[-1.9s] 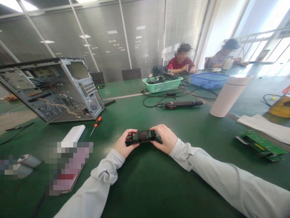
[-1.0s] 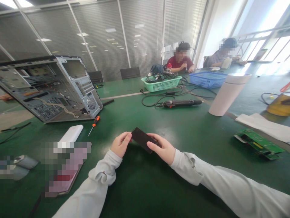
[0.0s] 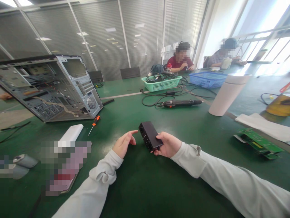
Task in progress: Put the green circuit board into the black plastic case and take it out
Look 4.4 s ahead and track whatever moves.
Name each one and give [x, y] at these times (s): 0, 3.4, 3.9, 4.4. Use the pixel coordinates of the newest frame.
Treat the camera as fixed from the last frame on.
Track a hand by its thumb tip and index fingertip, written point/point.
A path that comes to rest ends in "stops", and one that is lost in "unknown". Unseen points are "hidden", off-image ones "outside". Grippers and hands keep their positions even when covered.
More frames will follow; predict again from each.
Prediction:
left hand: [131, 132]/[138, 132] [122, 128]/[127, 129] stops

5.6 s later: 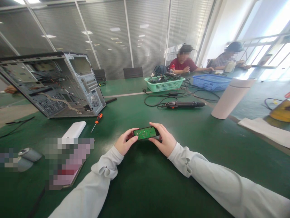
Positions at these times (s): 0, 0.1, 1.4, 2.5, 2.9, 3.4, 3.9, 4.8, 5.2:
black plastic case: [146, 135] [146, 134] [144, 136] [145, 134] [145, 138] [146, 139] [141, 143] [147, 145] [148, 144]
green circuit board: [145, 133] [145, 133] hidden hidden [144, 134] [146, 137] [145, 140] [149, 134] [150, 135]
left hand: [138, 137]/[139, 130] [137, 136]/[139, 131] [134, 132]/[137, 136] unknown
right hand: [152, 138]/[150, 124] [152, 137]/[151, 124] [154, 133]/[152, 138] [151, 131]/[151, 133] [154, 142]/[149, 130] [152, 142]/[151, 133] [141, 143]/[141, 138] [150, 129]/[149, 125] [150, 130]/[149, 126]

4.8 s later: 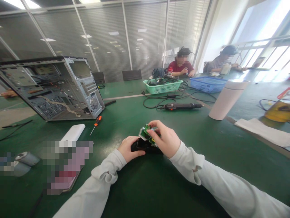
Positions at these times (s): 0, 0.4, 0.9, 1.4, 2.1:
green circuit board: [149, 136] [149, 137] [155, 131] [158, 131] [162, 131]
right hand: [149, 131]/[148, 127] [149, 132]/[148, 128] [158, 120]/[157, 120] [159, 122]/[155, 124] [159, 126]/[144, 129]

